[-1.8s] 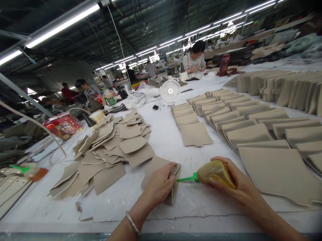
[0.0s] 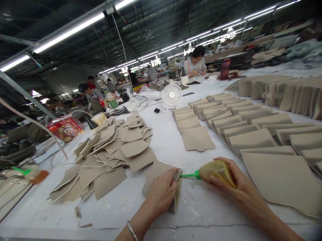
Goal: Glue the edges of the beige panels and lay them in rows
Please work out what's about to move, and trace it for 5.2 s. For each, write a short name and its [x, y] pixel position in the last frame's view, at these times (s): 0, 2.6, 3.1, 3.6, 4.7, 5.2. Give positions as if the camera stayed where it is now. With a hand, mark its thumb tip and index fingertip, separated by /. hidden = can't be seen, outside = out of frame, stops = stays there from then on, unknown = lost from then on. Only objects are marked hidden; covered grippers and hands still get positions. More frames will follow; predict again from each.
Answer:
glue bottle with green nozzle: [215, 173] hidden hidden [264, 169] [249, 172] [211, 169]
beige panel: [162, 183] [196, 132] [202, 138] stops
beige panel: [134, 148] [134, 148] [134, 148] [169, 183] [167, 183] [162, 184]
left hand: [173, 181]/[180, 169] [205, 143]/[199, 130] [143, 147]/[142, 142] [184, 199]/[180, 179] [176, 173]/[182, 177] [175, 173]/[182, 175]

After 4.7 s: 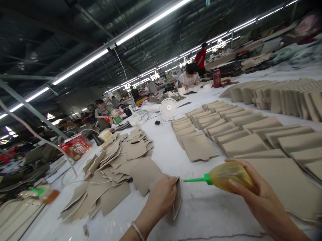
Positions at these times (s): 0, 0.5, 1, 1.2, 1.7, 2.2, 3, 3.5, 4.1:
glue bottle with green nozzle: [230, 177] [199, 176] [201, 177] [203, 174] [206, 175] [208, 183] [210, 188] [211, 200] [212, 197]
left hand: [173, 183]/[179, 187] [172, 183]/[179, 185] [172, 187]/[180, 183] [172, 187]/[180, 189] [173, 186]/[182, 184] [173, 188]/[181, 184] [175, 188]/[180, 178] stops
right hand: [227, 178]/[227, 162] [193, 182]/[195, 163] [193, 180]/[198, 164] [196, 178]/[201, 163] [199, 176]/[205, 163] [202, 180]/[205, 168] [203, 192]/[207, 178] [206, 200]/[205, 182] [206, 199]/[207, 181]

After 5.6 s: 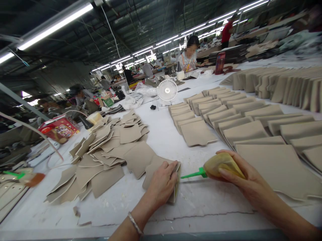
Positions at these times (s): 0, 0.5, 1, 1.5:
glue bottle with green nozzle: [222, 167] [214, 177] [212, 184] [213, 168]
right hand: [218, 167]/[217, 154] [210, 181]/[212, 166] [208, 185]/[208, 170] [208, 168]/[212, 156]

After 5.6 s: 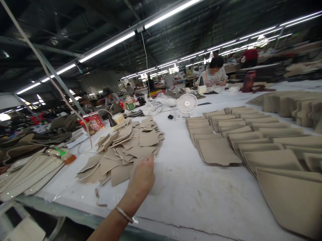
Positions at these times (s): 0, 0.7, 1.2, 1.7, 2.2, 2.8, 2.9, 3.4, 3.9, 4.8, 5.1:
glue bottle with green nozzle: hidden hidden [259, 196] [253, 188] [256, 188] [225, 181] [221, 180] [219, 179] [222, 182] [220, 187] [221, 193]
beige panel: [143, 171] [178, 180] [176, 184] [176, 185] [172, 179] stops
left hand: [146, 169]/[153, 160] [203, 192]/[195, 174] [187, 191]/[185, 178] [189, 191]/[184, 178] [185, 186]/[186, 183] [179, 181]/[187, 178] [178, 181]/[186, 178] [179, 180]/[184, 180] [181, 180]/[185, 180] [181, 178]/[187, 173] [182, 178]/[188, 172]

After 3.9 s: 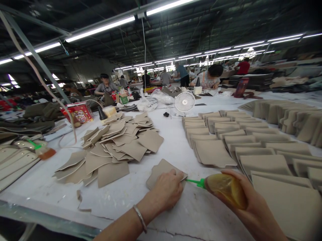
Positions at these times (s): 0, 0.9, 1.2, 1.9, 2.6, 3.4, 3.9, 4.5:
glue bottle with green nozzle: [225, 188] [223, 193] [223, 199] [229, 186] [229, 184] [231, 191] [228, 196] [225, 196]
left hand: [179, 183]/[182, 183] [179, 181]/[185, 175] [180, 181]/[185, 174] stops
right hand: [217, 188]/[222, 173] [217, 196]/[220, 182] [217, 203]/[220, 187] [223, 190]/[226, 177] [223, 186]/[228, 173] [223, 190]/[229, 176] [222, 192]/[224, 180] [219, 197]/[223, 184]

